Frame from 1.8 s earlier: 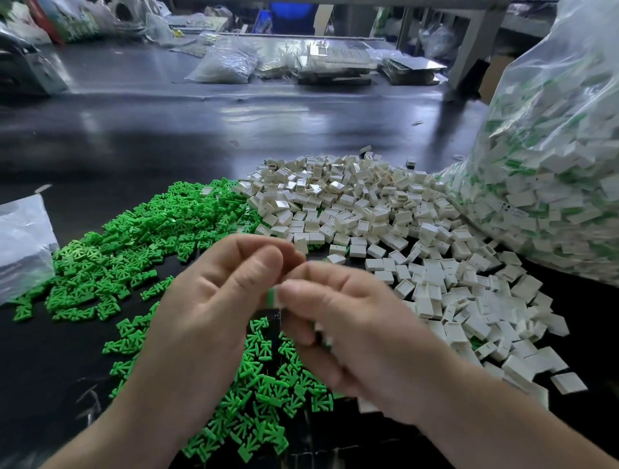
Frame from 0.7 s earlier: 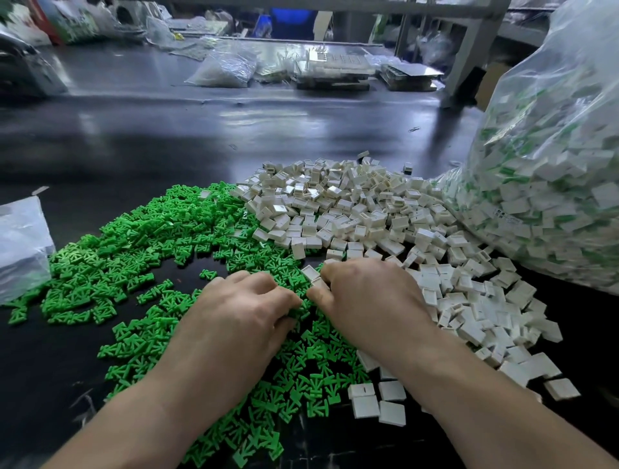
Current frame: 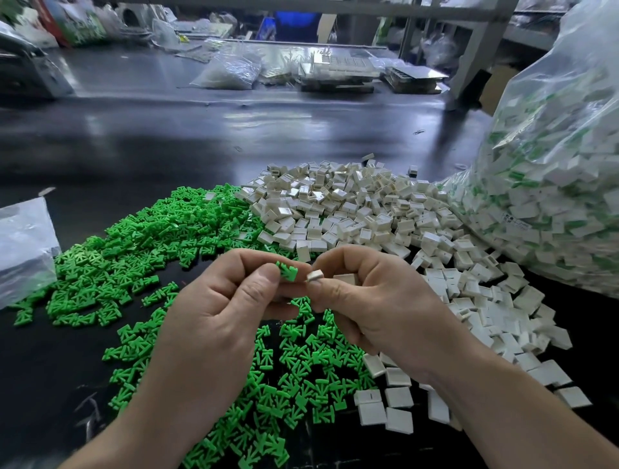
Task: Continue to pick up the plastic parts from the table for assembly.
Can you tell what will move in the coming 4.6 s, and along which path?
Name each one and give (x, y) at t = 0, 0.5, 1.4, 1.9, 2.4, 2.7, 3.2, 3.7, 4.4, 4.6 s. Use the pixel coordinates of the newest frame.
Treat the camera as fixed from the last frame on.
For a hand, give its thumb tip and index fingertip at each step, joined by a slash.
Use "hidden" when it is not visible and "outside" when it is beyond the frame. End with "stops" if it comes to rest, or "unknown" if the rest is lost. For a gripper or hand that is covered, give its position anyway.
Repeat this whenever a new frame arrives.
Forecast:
handful of green and white plastic parts: hidden (361, 311) (348, 326) hidden hidden hidden hidden (310, 365) (341, 335) (340, 335)
green plastic clip: (287, 272) (284, 268) (280, 269) (285, 271) (288, 292) (282, 298) (271, 310) (259, 324) (312, 294) (311, 293)
white plastic cap: (314, 276) (321, 272) (303, 277) (299, 277) (295, 292) hidden hidden hidden hidden hidden
left hand: (268, 271)/(297, 272) (263, 268)/(282, 272) (264, 270)/(278, 274) (268, 271)/(280, 279) (276, 269)/(290, 300) (299, 281)/(298, 308) (238, 249)/(315, 313) (270, 252)/(312, 297) (308, 289)/(305, 284) (307, 288)/(307, 283)
right hand: (304, 284)/(310, 281) (315, 287)/(316, 284) (308, 276)/(307, 289) (295, 277)/(292, 296) (293, 293)/(303, 323) (297, 290)/(303, 318) (238, 345)/(236, 379) (263, 308)/(269, 340) (302, 264)/(301, 299) (301, 262)/(295, 293)

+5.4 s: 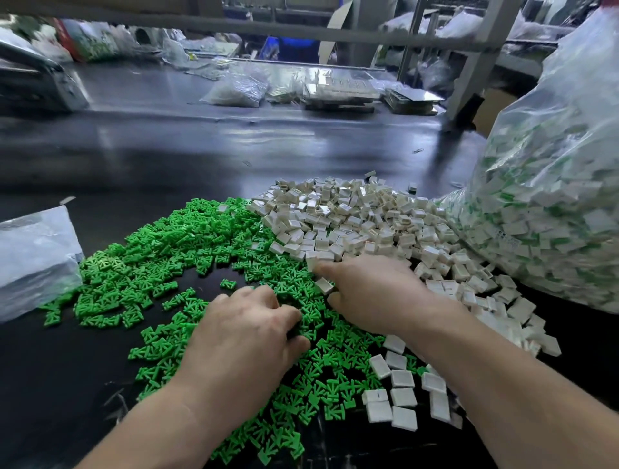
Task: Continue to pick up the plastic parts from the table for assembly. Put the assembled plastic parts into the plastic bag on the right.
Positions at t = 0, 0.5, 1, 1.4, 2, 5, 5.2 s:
handful of green and white plastic parts: (358, 315) (361, 304) (369, 321) (362, 334) (367, 341) hidden hidden
white plastic cap: (324, 285) (319, 268) (323, 280) (315, 285) (316, 291) hidden hidden
left hand: (319, 331)/(301, 307) (303, 290)/(301, 292) (294, 283)/(301, 272) (298, 285)/(303, 278) (312, 279)/(338, 278) (342, 318)/(331, 313) (334, 304)/(317, 312)
right hand: (338, 280)/(305, 258) (321, 259)/(312, 278) (321, 290)/(315, 280) (313, 285)/(313, 299) (318, 293)/(299, 301) unknown

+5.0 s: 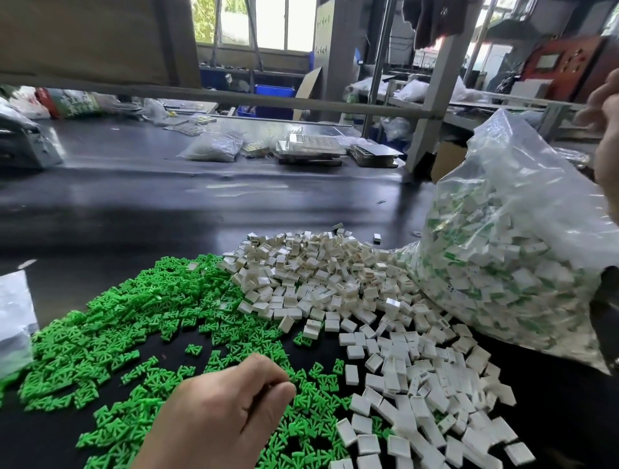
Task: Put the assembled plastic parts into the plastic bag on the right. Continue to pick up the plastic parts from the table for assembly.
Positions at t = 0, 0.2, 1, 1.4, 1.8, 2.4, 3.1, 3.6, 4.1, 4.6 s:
white plastic cap: hidden hidden (317, 451) (317, 448) (287, 398) (288, 377) (290, 350) (289, 353) (284, 356) (274, 358)
left hand: (299, 393)/(290, 385) (292, 376)/(278, 383) (280, 405)/(281, 376) outside/(304, 439) (278, 385)/(251, 349) (259, 373)/(252, 379) (265, 367)/(266, 349) (261, 376)/(254, 365) (259, 365)/(265, 365) (257, 362)/(263, 372)

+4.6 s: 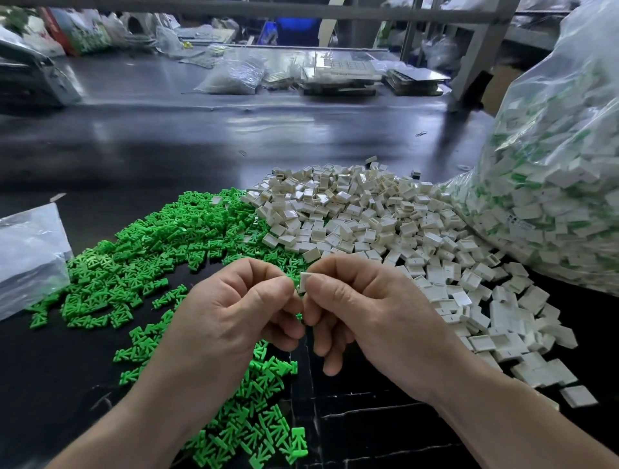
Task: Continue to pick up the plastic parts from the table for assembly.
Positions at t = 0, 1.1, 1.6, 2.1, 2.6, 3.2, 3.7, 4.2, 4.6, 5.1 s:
white plastic cap: (306, 281) (306, 292) (309, 290) (314, 288) (315, 289) hidden hidden hidden (370, 302) (368, 297)
right hand: (305, 281)/(303, 305) (304, 283)/(299, 319) (255, 330)/(252, 362) (303, 281)/(307, 315) (306, 276)/(307, 307) (346, 266)/(346, 249) (337, 282)/(338, 279) (323, 283)/(323, 267) (332, 280)/(319, 268) (341, 269)/(327, 262)

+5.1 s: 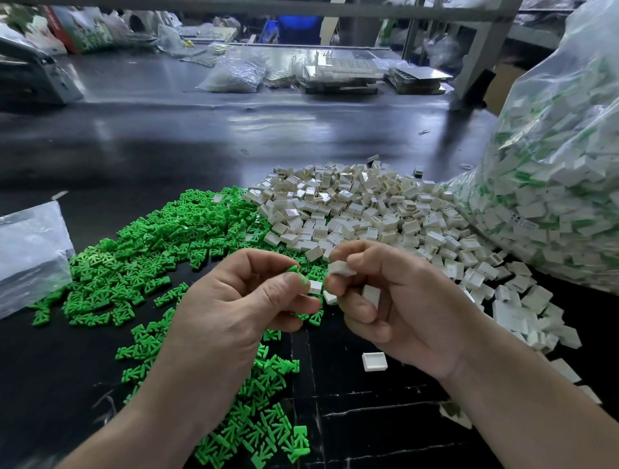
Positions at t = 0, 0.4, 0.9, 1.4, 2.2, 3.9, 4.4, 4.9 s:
white plastic cap: (371, 296) hidden hidden hidden hidden hidden (347, 325) hidden
green plastic clip: (298, 275) (302, 282) (300, 278) hidden hidden hidden (308, 291) hidden
white plastic cap: (341, 269) (328, 277) (327, 283) (319, 275) (314, 274) hidden (318, 291) hidden
left hand: (312, 287)/(298, 268) (292, 274)/(299, 269) (294, 279)/(296, 273) (286, 282)/(284, 280) (289, 280)/(297, 280) unknown
right hand: (344, 268)/(330, 261) (314, 289)/(312, 280) (315, 292)/(319, 305) (319, 281)/(317, 281) (316, 266)/(314, 289) (255, 336)/(237, 343) (314, 284)/(320, 304) (310, 294)/(303, 255)

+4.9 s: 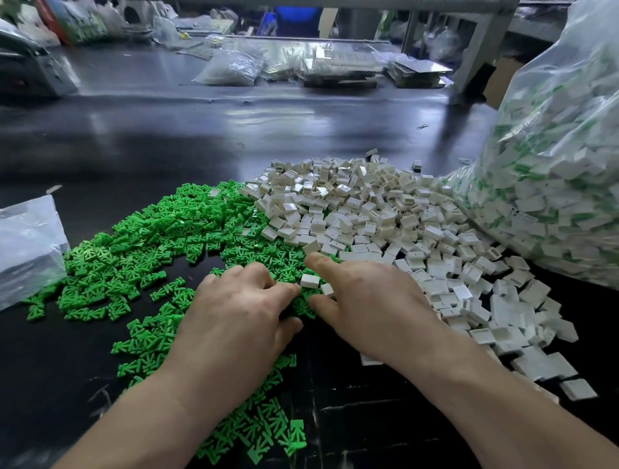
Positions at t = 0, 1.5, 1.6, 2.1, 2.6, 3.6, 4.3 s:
green plastic clip: hidden (307, 272) (310, 273) (290, 260) (303, 276) hidden hidden
white plastic cap: (328, 289) (314, 296) (314, 290) (317, 264) (310, 276) hidden hidden
left hand: (299, 328)/(295, 293) (315, 284)/(309, 274) (303, 272)/(302, 268) (288, 267)/(293, 248) (293, 279)/(300, 273) (308, 276)/(326, 258) (311, 264)/(329, 253)
right hand: (306, 288)/(300, 249) (310, 284)/(304, 295) (310, 288)/(307, 293) (316, 273)/(299, 277) (312, 267)/(320, 300) (313, 265)/(282, 276) (315, 259)/(297, 292)

